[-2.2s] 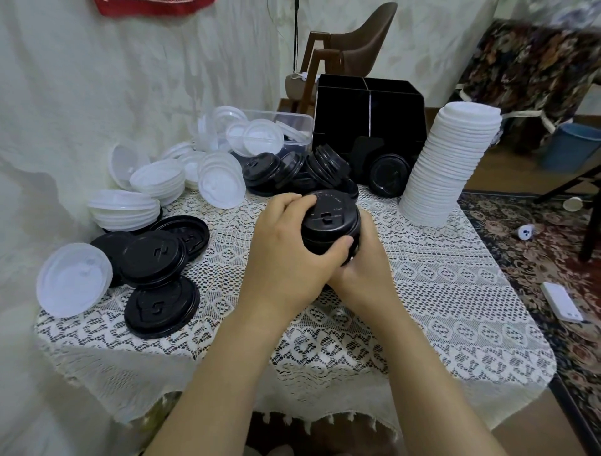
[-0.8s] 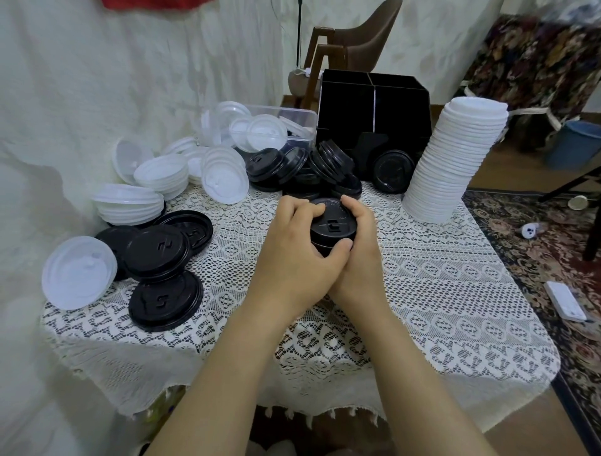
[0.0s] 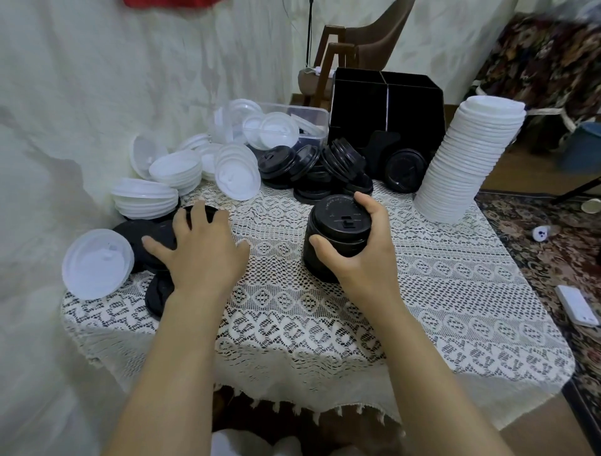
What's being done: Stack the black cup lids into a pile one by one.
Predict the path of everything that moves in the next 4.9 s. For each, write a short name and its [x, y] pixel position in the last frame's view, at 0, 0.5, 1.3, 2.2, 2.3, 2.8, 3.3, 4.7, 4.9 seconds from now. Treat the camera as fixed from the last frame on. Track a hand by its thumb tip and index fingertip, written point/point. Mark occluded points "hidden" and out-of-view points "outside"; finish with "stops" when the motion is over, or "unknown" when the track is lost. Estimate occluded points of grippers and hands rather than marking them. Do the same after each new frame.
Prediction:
black cup lid: [208, 216] [226, 215] [275, 215] [270, 227] [270, 226] [270, 231] [267, 218] [346, 211] [341, 215]
black cup lid: [175, 237] [184, 236] [220, 232] [219, 233] [215, 220] stops
left hand: [244, 237]/[223, 209] [234, 234]/[236, 225] [254, 224]/[267, 214] [282, 249]/[267, 183] [287, 244]/[260, 185] [289, 246]/[258, 197] [286, 230]/[261, 190] [371, 229]/[341, 185] [367, 234]/[333, 184]
right hand: [311, 241]/[348, 195] [310, 240]/[349, 196] [311, 240]/[348, 195] [313, 239]/[348, 196] [312, 239]/[348, 196] [312, 240]/[348, 196] [319, 245]/[348, 196] [333, 242]/[351, 180] [332, 233]/[337, 194]

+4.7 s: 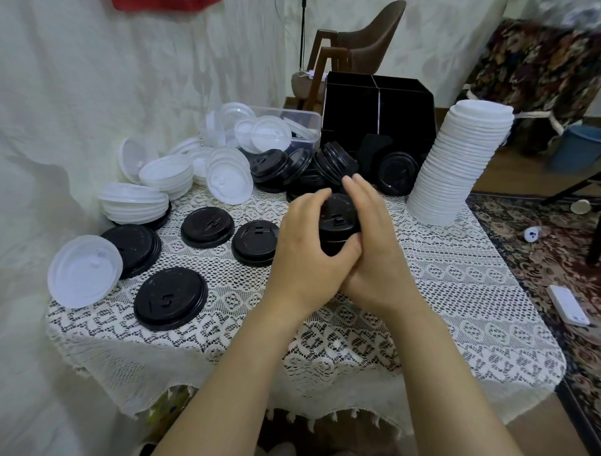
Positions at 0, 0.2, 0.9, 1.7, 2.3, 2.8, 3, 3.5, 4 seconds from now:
black cup lid: [257, 243] [257, 243] [257, 243] [265, 244] [264, 243] [264, 243] [258, 220] [341, 207] [338, 215]
left hand: [362, 233]/[332, 189] [358, 238]/[325, 188] [350, 239]/[327, 192] [277, 256]/[283, 215] [289, 245]/[251, 206] [286, 246]/[254, 205] [275, 226]/[244, 188] [361, 231]/[335, 168] [351, 235]/[336, 183]
right hand: [325, 246]/[343, 183] [324, 237]/[328, 198] [302, 242]/[328, 204] [306, 249]/[324, 209] [306, 247]/[323, 209] [300, 236]/[331, 192] [302, 227]/[342, 187] [321, 230]/[358, 186] [314, 241]/[347, 188]

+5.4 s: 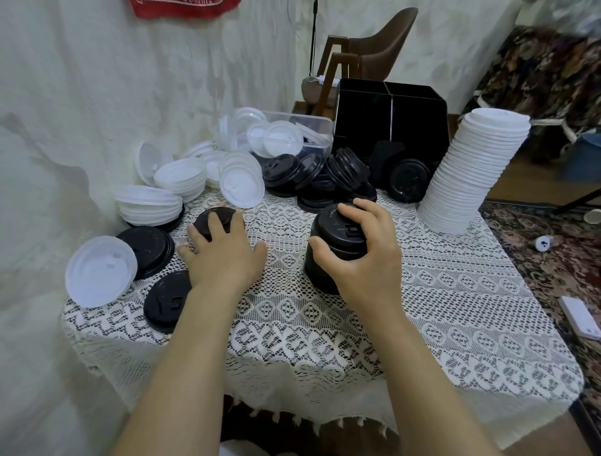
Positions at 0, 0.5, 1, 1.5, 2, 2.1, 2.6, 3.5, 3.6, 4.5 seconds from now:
black cup lid: [218, 226] [223, 224] [247, 214] [272, 251] [343, 201] [355, 215] [352, 223] [344, 223] stops
black cup lid: [172, 301] [172, 301] [172, 301] [172, 301] [172, 301] [172, 301] [172, 301] [172, 301] [172, 301] [216, 273]
left hand: [261, 239]/[235, 211] [244, 232]/[217, 220] [258, 221]/[236, 195] [283, 263]/[272, 212] [369, 221]/[343, 175] [374, 234]/[355, 190] [368, 239]/[354, 197] [320, 232]/[299, 200] [305, 247]/[282, 216] [245, 282]/[226, 237]
right hand: [313, 240]/[335, 209] [314, 239]/[335, 208] [315, 239]/[335, 206] [318, 236]/[335, 208] [319, 246]/[364, 194] [324, 250]/[371, 192] [325, 251]/[362, 200] [316, 235]/[337, 202] stops

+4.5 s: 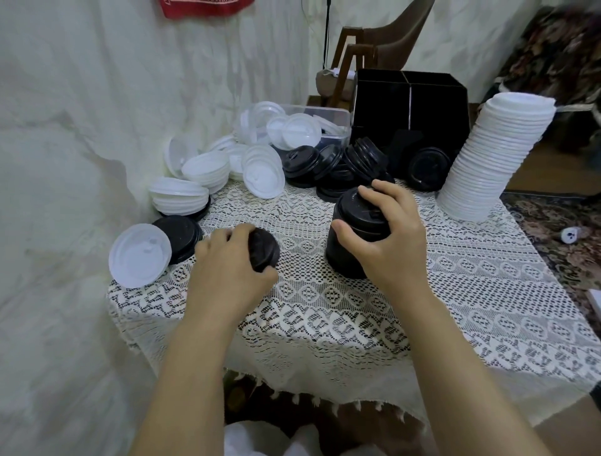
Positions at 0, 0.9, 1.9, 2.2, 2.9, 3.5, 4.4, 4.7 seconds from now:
stack of black cup lids: [358, 232] [358, 232] [358, 232] [370, 227] [368, 227] [363, 231] [358, 197] [343, 184]
black cup lid: [252, 250] [296, 183] [373, 203] [373, 205] [371, 207] [366, 212] [362, 180] [346, 167]
left hand: [271, 265]/[252, 224] [314, 199]/[283, 165] [384, 229]/[364, 179] [382, 232]/[363, 180] [382, 233]/[369, 193] [380, 234]/[366, 201] [372, 226]/[358, 164] [356, 210]/[338, 149]
right hand: [336, 222]/[357, 189] [348, 228]/[364, 193] [339, 231]/[378, 174] [341, 232]/[368, 187] [340, 252]/[370, 196] [338, 264]/[365, 202] [335, 238]/[373, 162] [323, 216]/[357, 149]

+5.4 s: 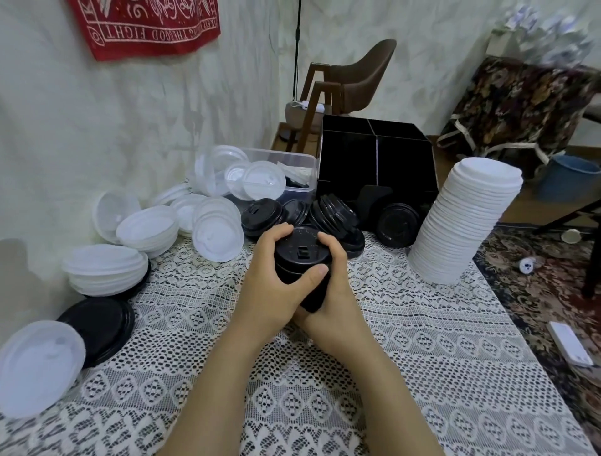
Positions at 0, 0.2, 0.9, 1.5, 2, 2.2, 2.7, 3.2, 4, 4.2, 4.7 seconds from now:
black cup lid: [397, 225] [397, 225] [395, 225] [393, 225] [388, 233] [383, 245] [371, 274] [372, 264] [305, 241] [305, 244] [305, 249]
black cup lid: hidden hidden hidden hidden hidden [378, 260] [368, 286] [365, 284] hidden hidden hidden
left hand: [322, 269]/[297, 227] [321, 269]/[290, 224] [324, 268]/[291, 223] [326, 267]/[292, 222] [325, 270]/[293, 223] [324, 266]/[291, 222] [324, 269]/[291, 221] [328, 277]/[289, 228] [325, 280]/[285, 220] [325, 279]/[281, 219] [325, 261]/[307, 221]
right hand: [289, 303]/[312, 231] [313, 303]/[315, 229] [383, 243]/[398, 195] [389, 253]/[383, 229] [375, 244]/[382, 217] [371, 235]/[389, 211] [354, 268]/[364, 237] [353, 285]/[367, 236] [292, 269]/[296, 220] [293, 271]/[296, 222] [308, 253]/[298, 226]

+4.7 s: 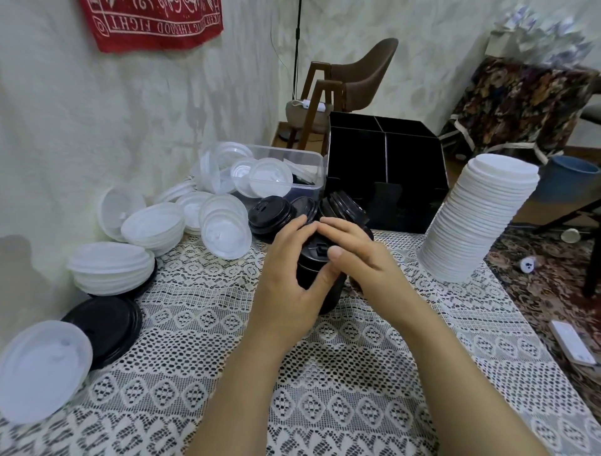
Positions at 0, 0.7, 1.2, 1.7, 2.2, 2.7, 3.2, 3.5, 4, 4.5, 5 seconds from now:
black cup lid: hidden [383, 278] [388, 294] [373, 289] [377, 235] [322, 240] stops
black cup lid: [269, 213] [269, 213] [269, 213] [269, 213] [269, 213] [269, 213] [269, 213] [269, 213] [275, 213] [274, 219] [268, 236]
left hand: [341, 258]/[320, 217] [340, 262]/[325, 229] [340, 263]/[325, 230] [338, 262]/[325, 229] [347, 270]/[309, 219] [344, 273]/[296, 212] [339, 276]/[302, 221] [338, 283]/[305, 227] [272, 227]/[275, 185] [290, 236]/[278, 199] [282, 258]/[271, 202]
right hand: [323, 250]/[310, 223] [362, 288]/[369, 266] [388, 255]/[377, 259] [351, 301]/[374, 246] [359, 256]/[375, 204] [321, 270]/[302, 220] [308, 267]/[296, 225] [302, 271]/[298, 229] [305, 272]/[310, 230] stops

